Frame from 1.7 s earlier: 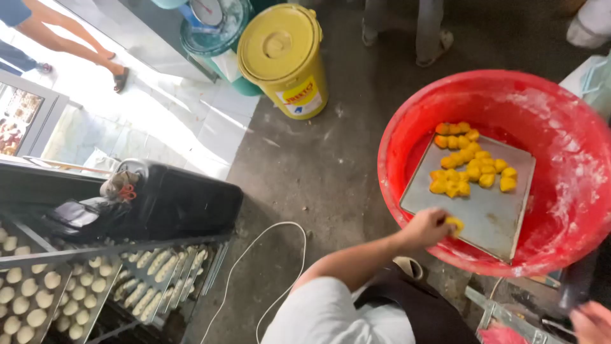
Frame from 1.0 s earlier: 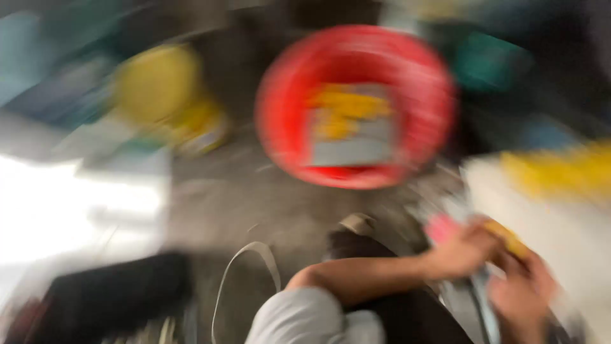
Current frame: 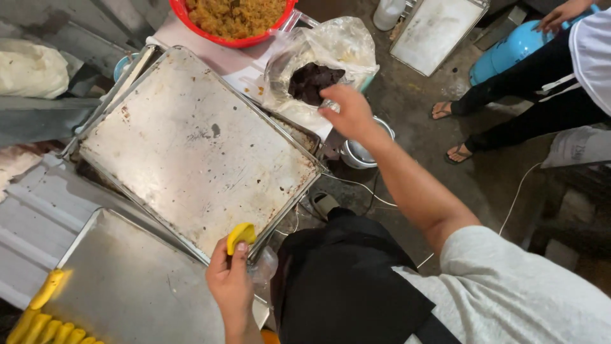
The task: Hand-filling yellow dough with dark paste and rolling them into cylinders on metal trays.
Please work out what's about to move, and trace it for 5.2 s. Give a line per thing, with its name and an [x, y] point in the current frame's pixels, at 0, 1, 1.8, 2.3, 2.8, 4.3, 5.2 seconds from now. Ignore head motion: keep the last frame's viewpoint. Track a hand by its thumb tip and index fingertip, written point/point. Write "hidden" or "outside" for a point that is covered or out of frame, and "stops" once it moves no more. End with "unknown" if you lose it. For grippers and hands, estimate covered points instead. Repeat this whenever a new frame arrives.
yellow dough piece: [241, 236] [236, 234] [274, 209] [242, 215] [253, 215] [227, 178] [215, 185]
pinch of dark paste: hidden hidden [274, 213] [253, 218] [251, 217] hidden [211, 181]
right hand: [319, 114]/[320, 95] [301, 94]/[301, 91] [277, 211]/[274, 206] [259, 218]/[246, 201] [266, 213]/[262, 207] [250, 166]/[246, 154] [211, 166]/[205, 159]

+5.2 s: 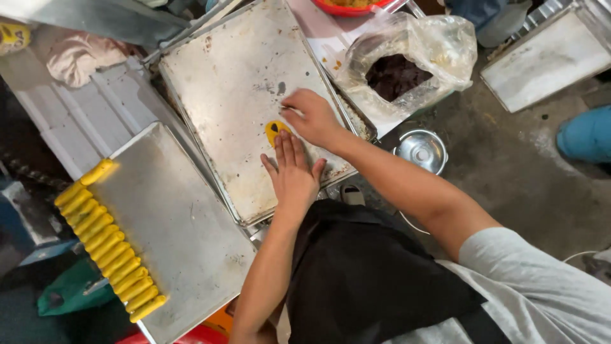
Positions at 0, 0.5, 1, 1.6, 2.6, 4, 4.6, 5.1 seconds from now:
yellow dough piece: [277, 133] [274, 137] [279, 127] [282, 130] [282, 133] [296, 138] [290, 97] [304, 118]
pinch of dark paste: [275, 127] [274, 121] [273, 115] [272, 114] hidden hidden hidden hidden
left hand: [327, 162]/[296, 137] [329, 163]/[300, 138] [294, 161]/[290, 142] [267, 139]/[260, 125] [286, 143]/[275, 131] [304, 141]/[282, 121] [284, 70]/[252, 57] [314, 115]/[284, 97]
right hand: [281, 113]/[279, 105] [231, 119]/[246, 108] [307, 156]/[292, 147] [294, 120]/[281, 110] [294, 142]/[285, 128] [341, 119]/[341, 100] [335, 138]/[332, 122] [344, 133]/[336, 119]

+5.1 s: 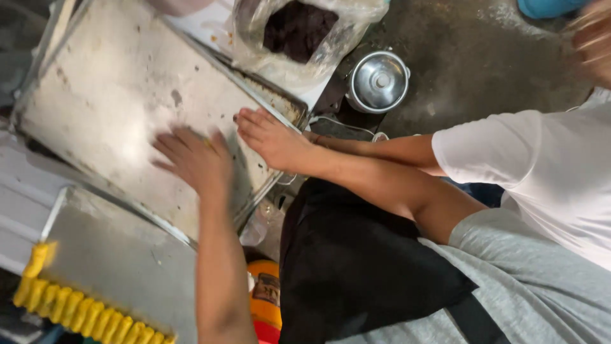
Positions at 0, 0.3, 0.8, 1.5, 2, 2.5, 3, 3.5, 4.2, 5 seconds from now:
yellow dough piece: [205, 142] hidden hidden hidden [196, 145] [176, 128] [175, 159] [175, 159] [175, 159] hidden
left hand: [218, 130]/[175, 126] [216, 119]/[170, 111] [208, 119]/[163, 110] [195, 112]/[158, 100] [223, 156]/[184, 136] [189, 123]/[149, 109] [209, 200]/[164, 189] [342, 339]/[339, 319] outside [238, 245]/[204, 218]
right hand: [253, 142]/[238, 129] [250, 140]/[236, 129] [246, 139]/[234, 129] [245, 142]/[232, 127] [243, 143]/[231, 128] [246, 142]/[235, 129] [246, 131]/[235, 125] [331, 300]/[324, 292] [279, 338]/[272, 329] [164, 117]/[177, 118]

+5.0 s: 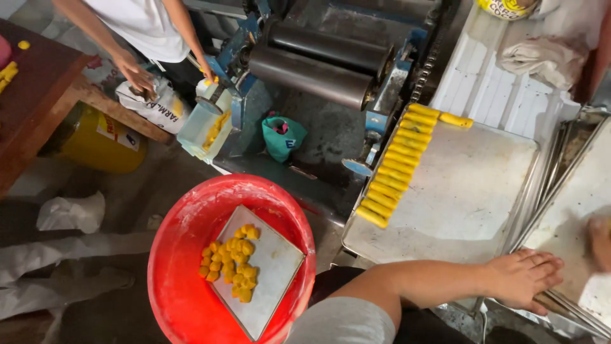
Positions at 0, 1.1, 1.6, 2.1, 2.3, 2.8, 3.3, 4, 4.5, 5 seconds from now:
yellow dough piece: hidden outside outside [514, 185] [487, 162] [461, 125] [463, 125] [469, 127] [451, 123] [451, 123]
left hand: [546, 309]/[560, 273] [557, 303]/[573, 274] [453, 254]/[454, 233] [489, 194]/[497, 178] [468, 169]/[472, 154] [449, 130]/[448, 123] [449, 131]/[455, 116] [466, 132]/[472, 127] [482, 256]/[499, 246] outside
right hand: [592, 214]/[587, 223] outside outside [527, 201]/[530, 183] [501, 173]/[506, 160] [470, 132]/[478, 128] [472, 135]/[478, 125] [488, 155]/[496, 147] [521, 300]/[516, 292] outside

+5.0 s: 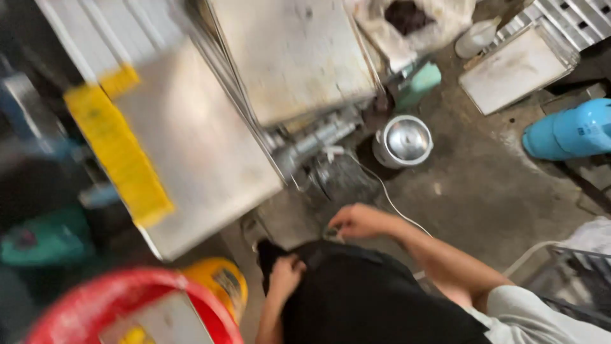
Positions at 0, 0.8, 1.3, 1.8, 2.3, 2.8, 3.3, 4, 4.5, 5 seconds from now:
yellow dough piece: [122, 84] [122, 84] [122, 84] [122, 84] [122, 84] [128, 64] [241, 16] [279, 38] [253, 20] [259, 34]
stained metal baking tray: [291, 48] [291, 48] [289, 39] [283, 16] [287, 22] stops
left hand: [301, 267]/[295, 258] [295, 298]/[295, 294] [229, 218]/[226, 207] [250, 96]/[244, 98] [191, 103]/[177, 92] [125, 70]/[121, 63] [234, 24]/[237, 16] [293, 45]/[270, 23] [291, 30]/[276, 3] [248, 49]/[248, 35]
right hand: [345, 234]/[334, 225] [353, 217]/[344, 210] [372, 67]/[378, 55] [356, 48]/[369, 34] [298, 46]/[302, 22] [279, 56]/[276, 40] [271, 80]/[280, 54] [280, 77]/[287, 53] [281, 73]/[288, 54] [275, 35]/[272, 25]

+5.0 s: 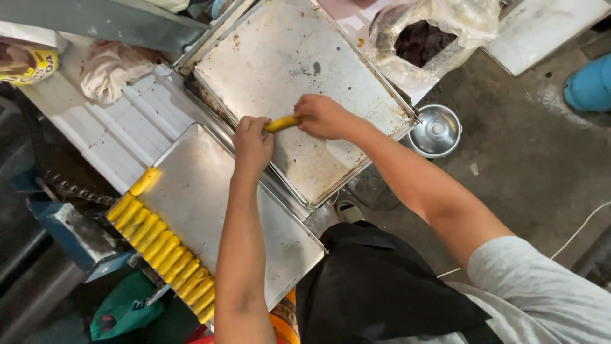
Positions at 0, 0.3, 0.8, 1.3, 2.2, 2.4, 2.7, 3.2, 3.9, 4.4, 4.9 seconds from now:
yellow dough piece: [282, 123] [286, 128] [226, 160] [162, 189] [148, 205] stops
yellow dough piece: hidden hidden hidden hidden hidden hidden hidden hidden outside [310, 270] [341, 186]
left hand: [272, 138]/[270, 124] [278, 142]/[272, 127] [217, 177]/[211, 165] [162, 206]/[148, 198] outside outside outside outside outside [309, 281]/[308, 269] [339, 191]/[337, 181]
right hand: [300, 128]/[296, 118] [300, 136]/[296, 119] [237, 164]/[231, 156] [166, 186]/[155, 182] [279, 211]/[271, 204] [268, 263]/[259, 259] [277, 304]/[265, 303] outside outside [363, 219]/[351, 195] [405, 61]/[409, 56]

